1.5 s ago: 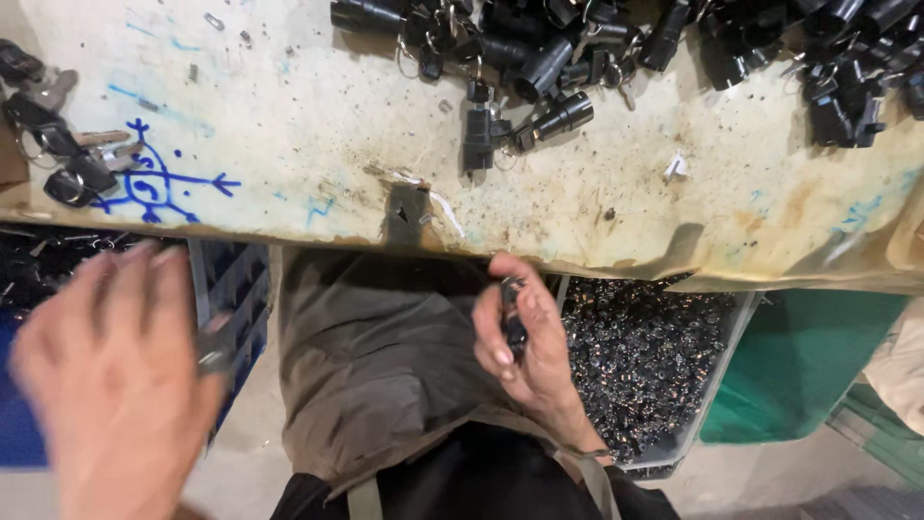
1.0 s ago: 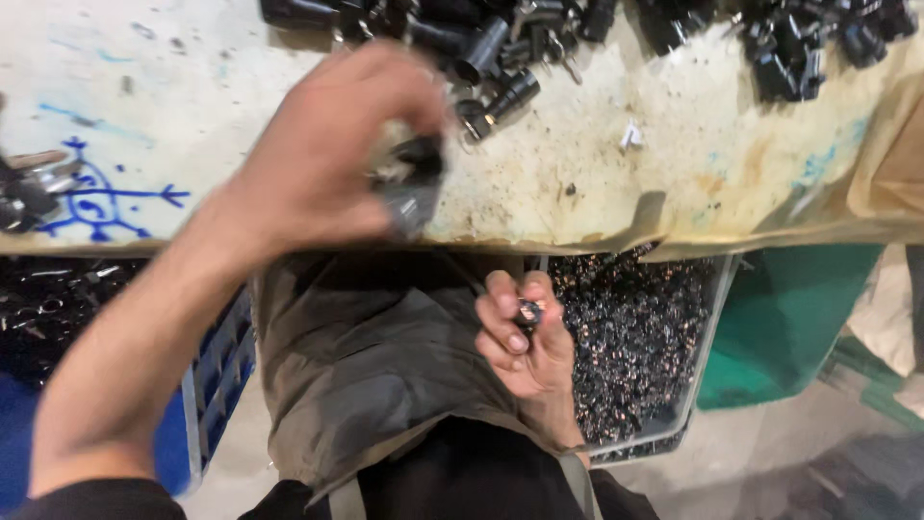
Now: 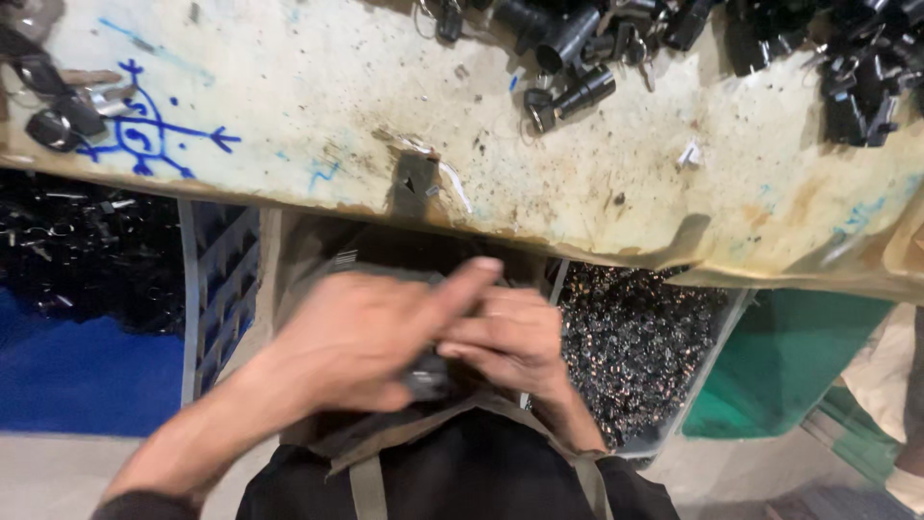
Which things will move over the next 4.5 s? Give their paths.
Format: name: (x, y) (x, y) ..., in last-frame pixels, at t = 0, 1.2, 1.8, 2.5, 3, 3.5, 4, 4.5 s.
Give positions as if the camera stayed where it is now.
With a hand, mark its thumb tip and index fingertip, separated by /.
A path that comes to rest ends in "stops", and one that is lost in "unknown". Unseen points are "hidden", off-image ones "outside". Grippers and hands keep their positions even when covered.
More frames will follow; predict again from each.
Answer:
black lock barrel with keys: hidden hidden hidden hidden outside outside (474, 309) (503, 336)
small black switch insert: hidden hidden hidden hidden (494, 274) (566, 287) (522, 319) (515, 335)
left hand: (398, 383)/(484, 252) (479, 364)/(479, 324) (456, 399)/(545, 274) (466, 376)/(545, 274) (201, 291)/(141, 172) (376, 13)/outside (490, 339)/(514, 232) (485, 327)/(522, 288)
right hand: (452, 350)/(452, 325) (577, 337)/(564, 317) (498, 371)/(500, 352) (497, 349)/(504, 338) (521, 244)/(488, 234) (582, 295)/(565, 250) (515, 342)/(543, 319) (533, 321)/(523, 306)

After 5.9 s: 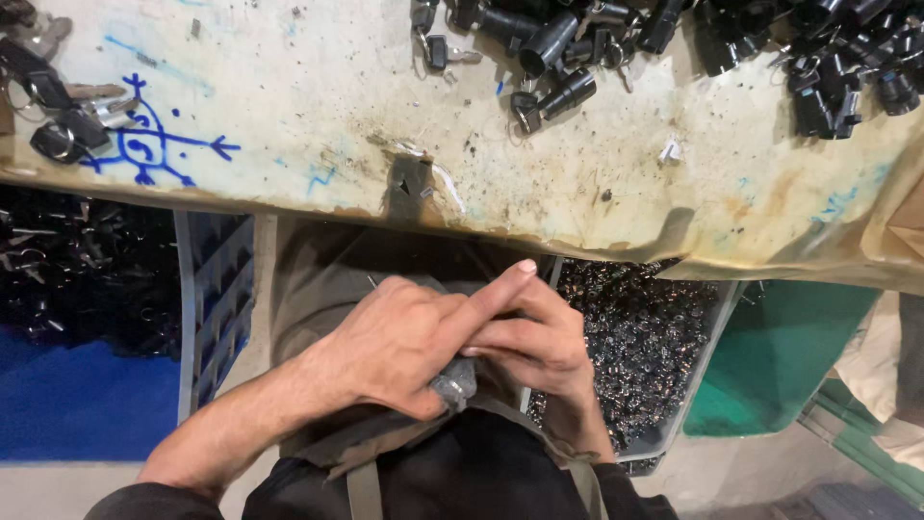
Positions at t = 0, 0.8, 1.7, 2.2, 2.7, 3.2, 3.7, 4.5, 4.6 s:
black lock barrel with keys: hidden hidden hidden (666, 55) (486, 319) (482, 332) hidden hidden hidden
black lock barrel with keys: hidden hidden hidden (354, 58) (354, 58) (354, 58) (354, 58) (344, 101) (358, 86)
handful of small black switch inserts: hidden hidden (652, 355) (657, 349) (545, 310) hidden hidden (546, 302) (544, 308)
right hand: (464, 350)/(470, 331) (559, 291)/(620, 276) (691, 345)/(686, 326) (711, 339)/(706, 328) (546, 299)/(534, 279) (508, 337)/(524, 326) (490, 364)/(500, 349) (576, 279)/(552, 239) (574, 278)/(552, 239)

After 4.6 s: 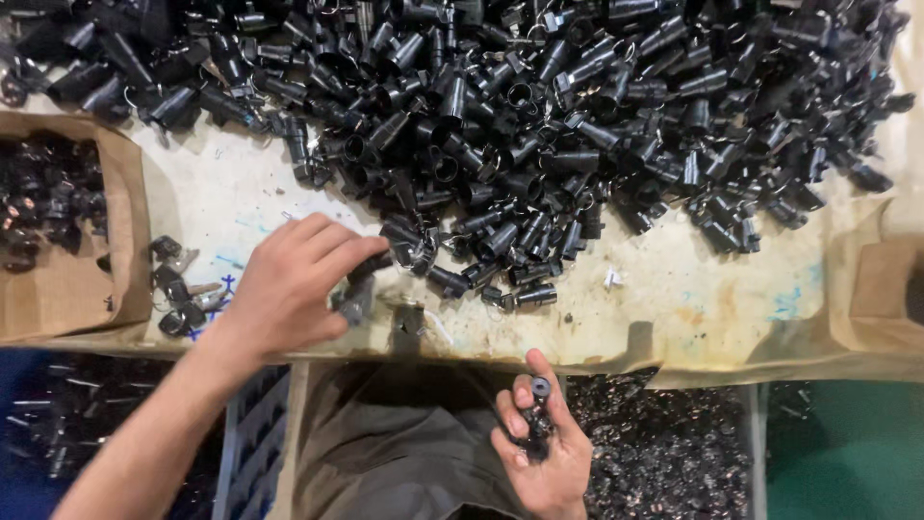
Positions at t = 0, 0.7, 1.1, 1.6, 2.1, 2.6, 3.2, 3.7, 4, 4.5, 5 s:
black lock barrel with keys: (370, 266) (453, 422) hidden hidden hidden hidden hidden hidden hidden hidden hidden
black lock barrel with keys: (448, 280) (448, 280) (448, 280) (448, 280) (448, 280) (387, 323) hidden hidden hidden hidden hidden
black lock barrel with keys: (403, 233) (403, 233) (403, 233) (403, 233) (403, 233) (403, 233) (403, 233) (403, 233) (403, 233) (339, 390) hidden
handful of small black switch inserts: (537, 425) (526, 425) (523, 420) (518, 414) (514, 409) (530, 420) (522, 411) (516, 403) (497, 426) (513, 431) hidden
left hand: (350, 300)/(380, 242) (472, 456)/(477, 403) (464, 478)/(499, 363) (449, 519)/(520, 406) (271, 432)/(250, 366) (431, 350)/(435, 315) (449, 502)/(495, 391) (281, 458)/(241, 367) (356, 293)/(383, 243) (373, 402)/(362, 371) (465, 486)/(497, 375)
right hand: (559, 393)/(534, 360) (548, 425)/(546, 411) (476, 446)/(484, 430) (495, 473)/(495, 457) (531, 392)/(505, 353) (558, 410)/(548, 394) (472, 467)/(475, 451) (529, 408)/(505, 378) (520, 410)/(479, 390) (536, 420)/(526, 410) (475, 459)/(486, 444)

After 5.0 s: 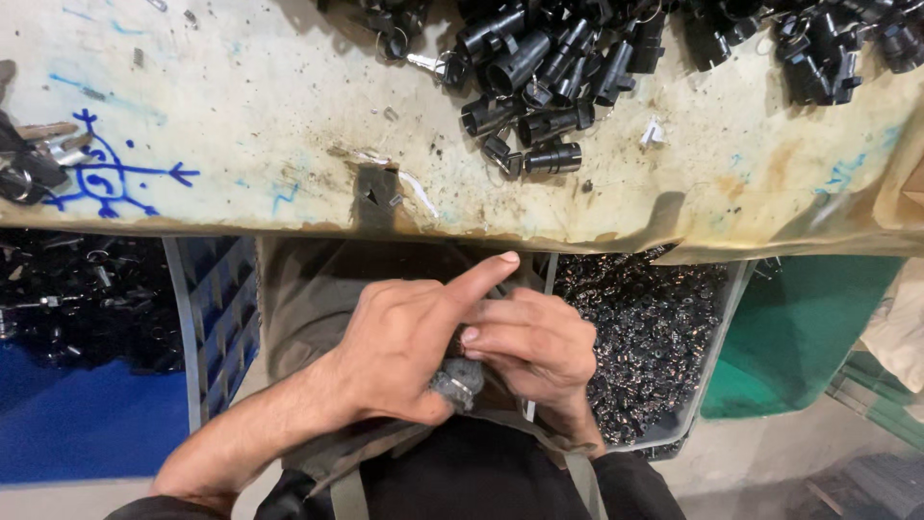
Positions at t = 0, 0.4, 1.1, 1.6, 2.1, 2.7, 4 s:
black lock barrel with keys: hidden hidden (432, 313) (440, 331) (444, 319) (440, 305) (469, 325)
handful of small black switch inserts: hidden hidden hidden (492, 321) (501, 318) hidden (521, 330)
left hand: (454, 370)/(499, 257) (447, 377)/(493, 274) (446, 332)/(441, 288) (378, 364)/(427, 321) (383, 374)/(412, 325) (395, 347)/(389, 324) (389, 365)/(427, 333)
right hand: (466, 346)/(480, 332) (456, 348)/(467, 333) (429, 331)/(430, 277) (447, 335)/(447, 303) (449, 321)/(451, 290) (449, 303)/(447, 272) (468, 324)/(482, 292)

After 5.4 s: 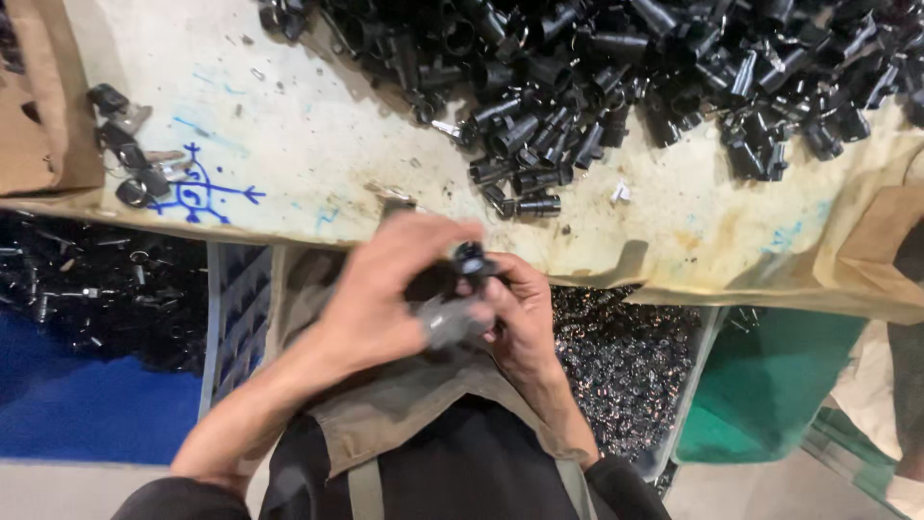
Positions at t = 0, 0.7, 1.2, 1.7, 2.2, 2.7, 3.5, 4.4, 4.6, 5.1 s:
black lock barrel with keys: (469, 264) (466, 310) (464, 339) hidden hidden hidden hidden hidden hidden hidden
black lock barrel with keys: (491, 169) (491, 169) (491, 169) (491, 169) (491, 169) (500, 169) (474, 329) hidden hidden hidden
black lock barrel with keys: (537, 205) (537, 205) (537, 205) (537, 205) (537, 205) (537, 205) (537, 205) (537, 205) (537, 205) (491, 260)
handful of small black switch inserts: hidden (528, 291) (508, 351) (515, 323) (521, 301) (550, 341) (523, 340) hidden hidden (567, 336)
left hand: (475, 305)/(460, 219) (581, 519)/(591, 494) (477, 359)/(506, 266) (463, 381)/(516, 270) (275, 329)/(243, 245) (457, 190)/(484, 150) (487, 353)/(496, 305) (441, 381)/(512, 277) (350, 348)/(333, 251) (526, 220)/(538, 198)
right hand: (490, 284)/(478, 267) (557, 281)/(532, 245) (509, 356)/(525, 341) (468, 355)/(484, 342) (521, 298)/(516, 274) (565, 333)/(538, 322) (526, 351)/(542, 337) (461, 353)/(466, 342) (496, 315)/(485, 303) (594, 333)/(570, 304)

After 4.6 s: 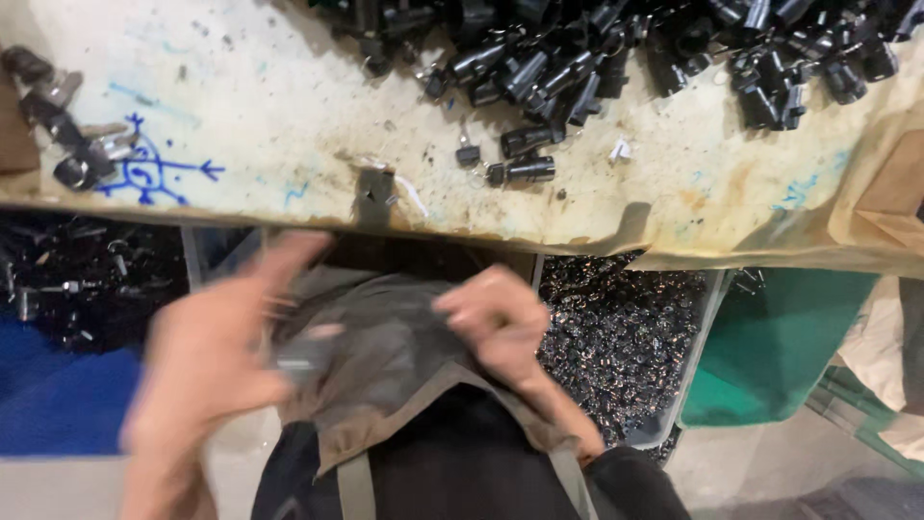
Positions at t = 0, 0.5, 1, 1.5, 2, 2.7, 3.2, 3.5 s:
black lock barrel with keys: (528, 169) (484, 226) (436, 287) hidden hidden hidden hidden hidden
black lock barrel with keys: (531, 139) (531, 139) (531, 139) (531, 139) (531, 139) (400, 250) hidden hidden
handful of small black switch inserts: hidden (564, 308) (523, 306) (526, 284) (528, 265) (522, 292) hidden hidden
left hand: (332, 331)/(305, 228) (516, 184)/(529, 159) (466, 298)/(467, 250) (441, 372)/(521, 260) (223, 320)/(201, 237) (423, 282)/(416, 242) (446, 369)/(512, 257) (409, 357)/(476, 245)
right hand: (486, 289)/(474, 277) (593, 303)/(566, 273) (549, 315)/(532, 282) (467, 341)/(477, 325) (550, 272)/(527, 241) (551, 291)/(539, 284) (478, 336)/(486, 323) (449, 338)/(449, 320)

